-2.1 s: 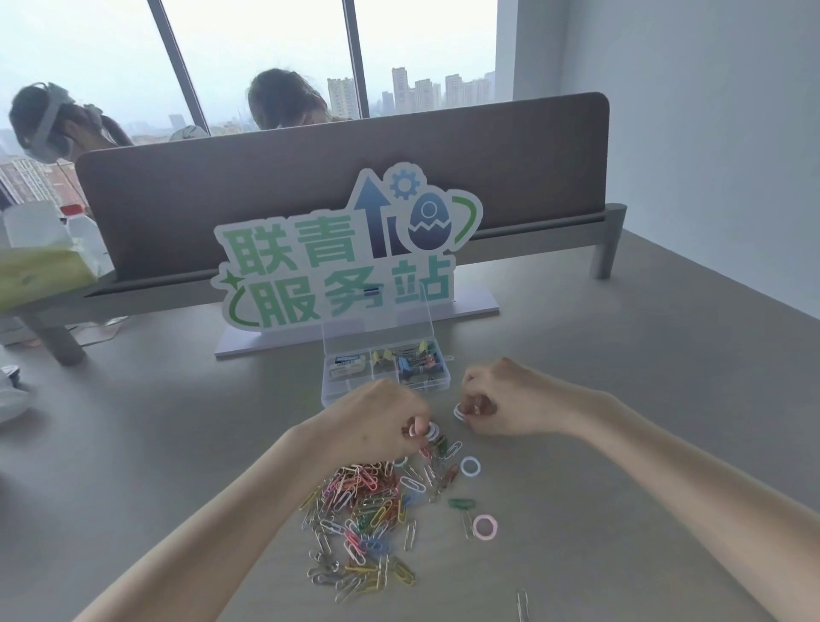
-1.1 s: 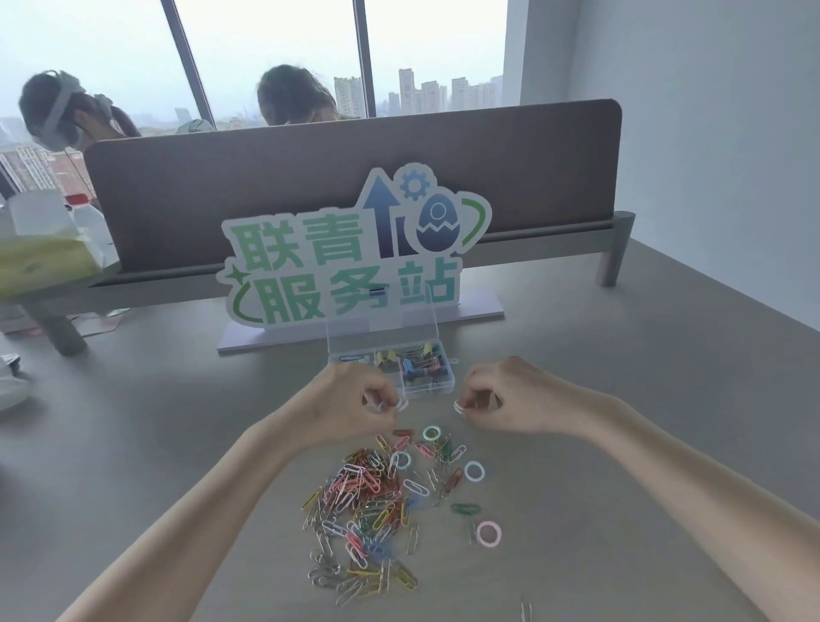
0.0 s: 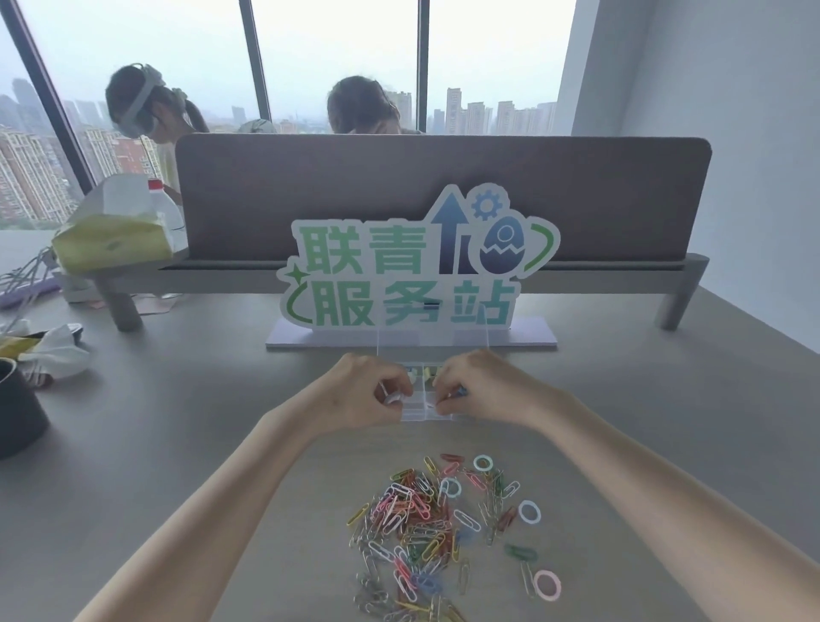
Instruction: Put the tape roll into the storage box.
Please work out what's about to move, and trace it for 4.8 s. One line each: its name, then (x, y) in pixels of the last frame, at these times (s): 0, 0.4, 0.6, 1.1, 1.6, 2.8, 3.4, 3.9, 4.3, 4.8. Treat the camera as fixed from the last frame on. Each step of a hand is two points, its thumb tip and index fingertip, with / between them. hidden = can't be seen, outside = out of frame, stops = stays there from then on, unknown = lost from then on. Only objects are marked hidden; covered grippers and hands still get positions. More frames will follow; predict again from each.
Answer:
small stack of pastel tape rolls: (393, 396) (392, 393) (396, 388) (430, 398) (431, 397) hidden (437, 401) stops
left hand: (396, 407)/(409, 398) (397, 400)/(410, 392) (399, 400)/(412, 384) (430, 405)/(440, 394) (439, 402)/(442, 401) (442, 420)/(438, 408) (458, 502)/(460, 501) (454, 488)/(461, 480) (458, 477)/(456, 485) (475, 455)/(473, 463)
right hand: (439, 409)/(437, 406) (435, 409)/(431, 407) (433, 407)/(430, 404) (485, 370)/(480, 366) (488, 374)/(482, 371) (482, 377)/(476, 379) (535, 518)/(529, 513) (550, 589)/(538, 582) (552, 534)/(550, 537) (537, 517)/(533, 517)

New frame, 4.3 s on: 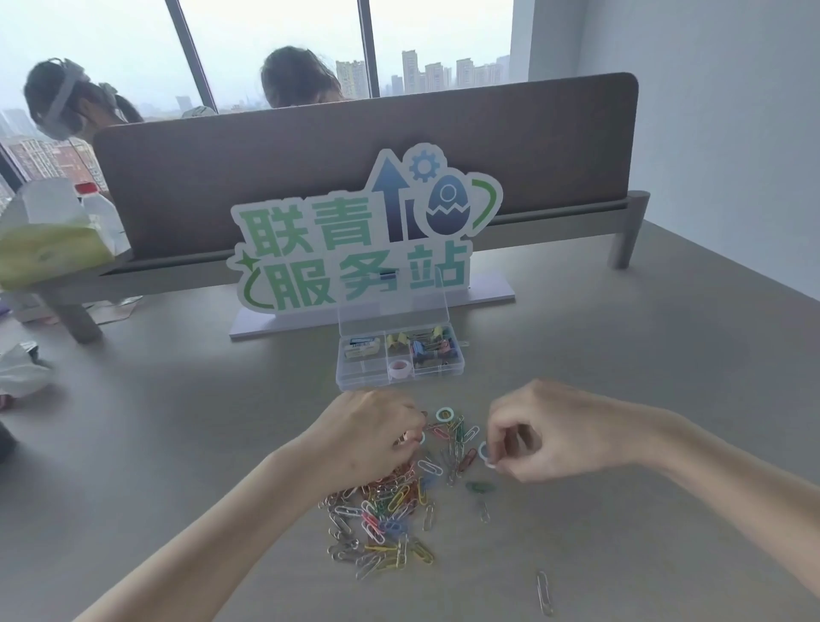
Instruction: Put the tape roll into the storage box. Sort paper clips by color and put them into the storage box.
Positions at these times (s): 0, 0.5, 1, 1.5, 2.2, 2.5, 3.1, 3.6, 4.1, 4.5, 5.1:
left hand: (417, 430)/(417, 438) (433, 408)/(433, 415) (429, 400)/(444, 404) (437, 406)/(440, 412) (375, 359)/(376, 360) (366, 357)/(369, 355) (370, 355)/(372, 353) (391, 347)/(395, 350) (394, 344)/(396, 346) (376, 361)/(381, 362) (371, 355)/(380, 359)
right hand: (502, 466)/(500, 468) (491, 454)/(488, 454) (492, 451)/(500, 458) (497, 446)/(504, 453) (422, 354)/(424, 352) (395, 350)/(392, 339) (396, 353)/(395, 347) (428, 278)/(425, 266) (428, 279)/(424, 273) (441, 314)/(449, 306) (459, 314)/(455, 320)

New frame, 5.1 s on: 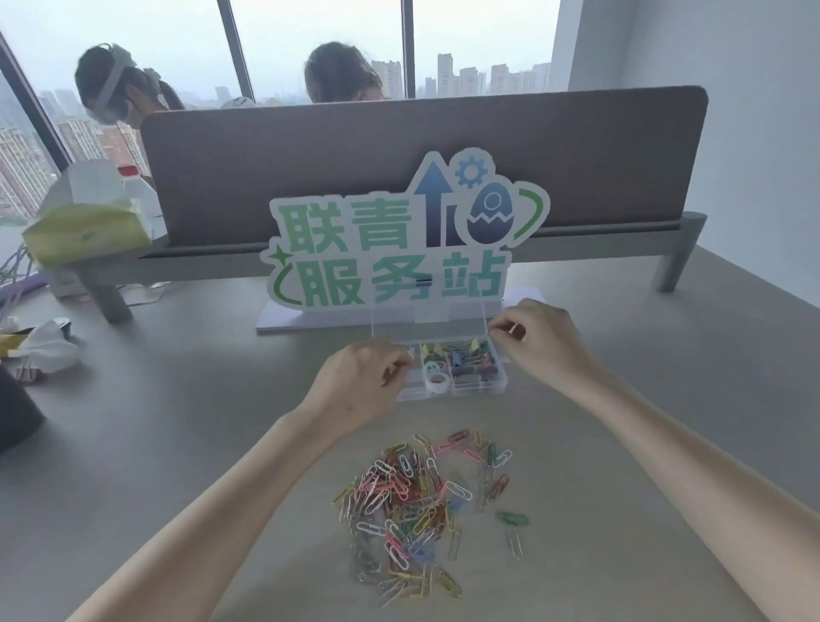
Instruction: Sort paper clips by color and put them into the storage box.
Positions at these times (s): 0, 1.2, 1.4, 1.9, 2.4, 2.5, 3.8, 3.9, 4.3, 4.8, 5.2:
pile of colored paper clips: (410, 507) (410, 507) (425, 529) (428, 536) (445, 521) (444, 520) (454, 503) (452, 502) (449, 505) (452, 520) (452, 520)
bunch of colored paper clips: hidden hidden hidden hidden hidden hidden hidden hidden hidden (474, 437) (407, 358)
left hand: (402, 365)/(411, 370) (365, 452)/(392, 448) (381, 508)/(397, 485) (390, 615)/(417, 495) (426, 571)/(432, 458) (442, 613)/(435, 472) (444, 523)/(440, 502) (440, 519)/(438, 505) (431, 520)/(430, 499) (417, 495)/(409, 485) (413, 486)/(402, 476)
right hand: (496, 330)/(491, 335) (444, 428)/(420, 425) (452, 475)/(423, 474) outside/(479, 503) (506, 475)/(497, 437) (514, 470)/(499, 441) (468, 525)/(453, 487) (471, 528)/(455, 490) (476, 517)/(463, 491) (456, 450)/(452, 433) (388, 363)/(388, 350)

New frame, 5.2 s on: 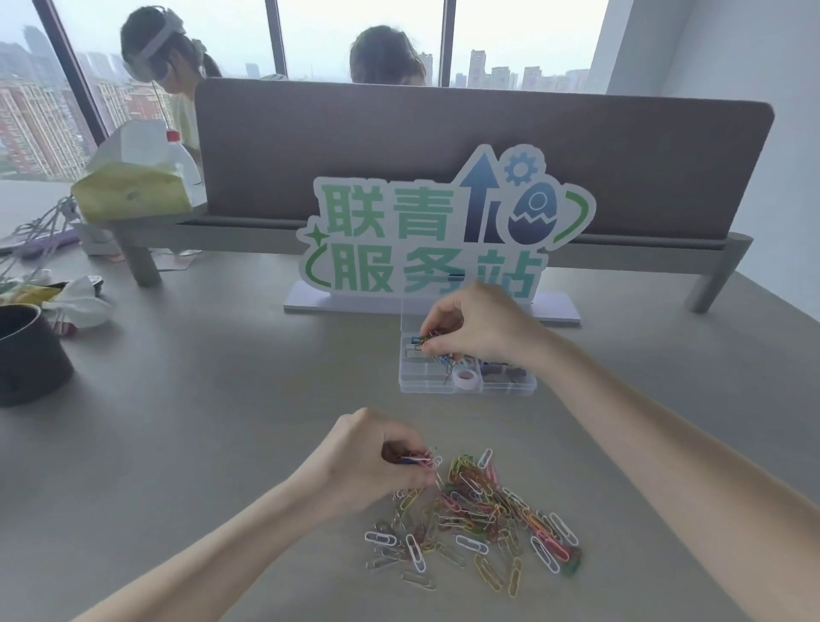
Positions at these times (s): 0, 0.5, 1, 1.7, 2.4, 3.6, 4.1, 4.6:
bunch of colored paper clips: (442, 349) (426, 347) (427, 341) (425, 365) (428, 377) stops
bunch of colored paper clips: (416, 460) (415, 461) (416, 460) (416, 459) (413, 435) (430, 349) (429, 359) (429, 359)
left hand: (442, 476)/(431, 465) (439, 473)/(426, 464) (440, 476)/(429, 466) (440, 474)/(427, 466) (432, 452)/(424, 444) (430, 354)/(437, 343) (432, 331)/(446, 332) (398, 403)/(429, 401)
right hand: (423, 352)/(424, 339) (413, 349)/(411, 337) (411, 344)/(410, 332) (417, 374)/(411, 362) (441, 329)/(429, 309) (515, 318)/(504, 316) (511, 322)/(502, 321) (504, 389)/(490, 392)

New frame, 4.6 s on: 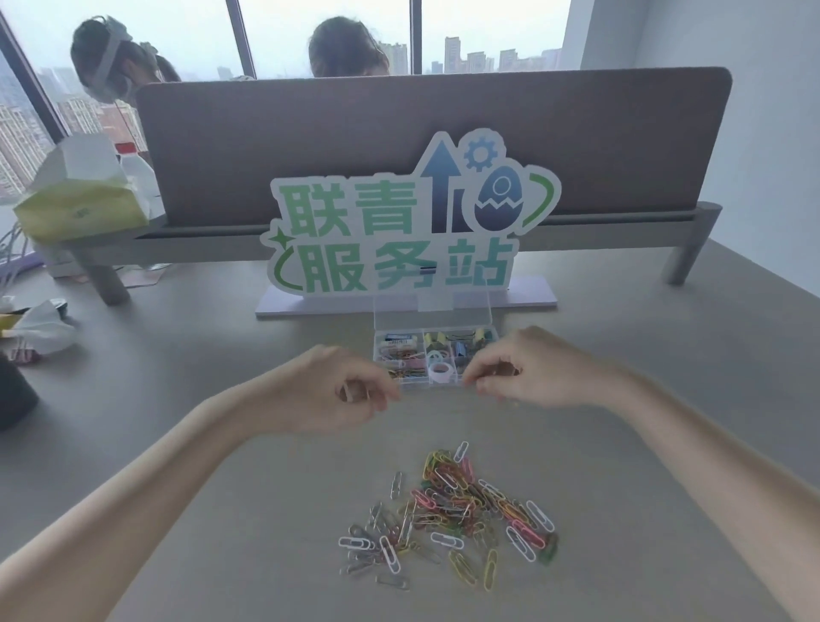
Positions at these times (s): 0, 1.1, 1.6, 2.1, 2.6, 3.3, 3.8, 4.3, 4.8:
pile of colored paper clips: (451, 510) (457, 521) (456, 518) (451, 522) (451, 518) (434, 522) stops
bunch of colored paper clips: hidden hidden hidden hidden hidden (492, 468) (441, 395) (399, 355) (399, 370)
left hand: (367, 405)/(399, 400) (359, 580)/(395, 495) (417, 544)/(434, 459) (445, 563)/(461, 496) (435, 527)/(445, 511) (413, 503)/(419, 486) (418, 502)/(425, 485) (408, 493)/(416, 474) (404, 491)/(412, 474)
right hand: (475, 381)/(463, 385) (520, 513)/(488, 469) (491, 498)/(484, 446) (459, 571)/(465, 509) (472, 541)/(466, 502) (476, 490)/(477, 471) (427, 412)/(429, 394) (389, 363)/(389, 349) (392, 373)/(390, 364)

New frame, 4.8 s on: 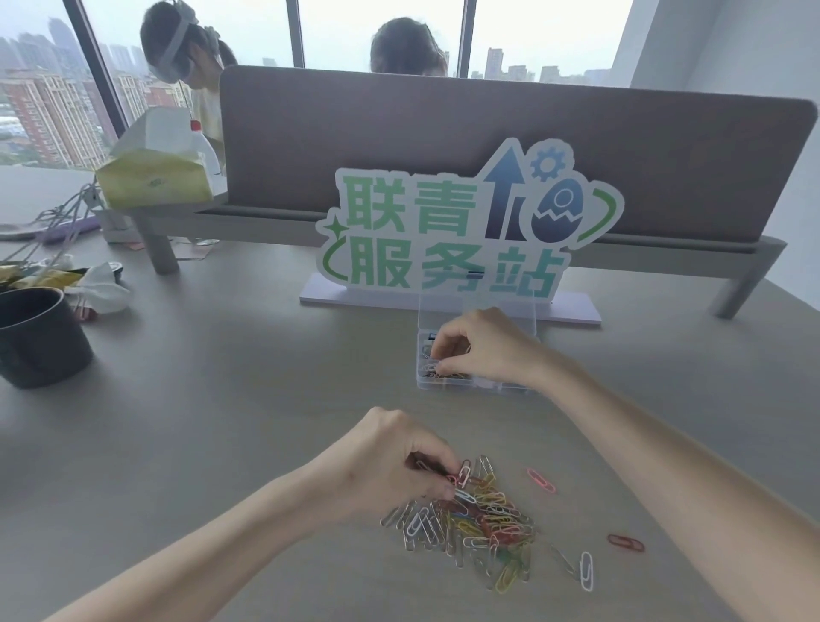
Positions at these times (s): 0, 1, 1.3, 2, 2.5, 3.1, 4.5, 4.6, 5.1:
pile of colored paper clips: (474, 526) (474, 526) (474, 526) (474, 526) (474, 526) (474, 526) (489, 532) (487, 524) (482, 520)
bunch of colored paper clips: (441, 469) (446, 337) (448, 342) (449, 345) (448, 354) stops
left hand: (450, 489)/(458, 474) (440, 345)/(441, 340) (440, 356)/(445, 347) (447, 355)/(451, 347) (455, 336)/(454, 341) (437, 332)/(455, 333) (477, 587)/(504, 506) (472, 550)/(492, 497) (447, 525)/(461, 473)
right hand: (438, 372)/(436, 362) (534, 329)/(525, 325) (536, 327)/(526, 325) (542, 323)/(532, 320) (538, 323)/(530, 321) (523, 339)/(513, 337) (535, 539)/(520, 513) (528, 523)/(522, 509) (513, 461)/(467, 453)

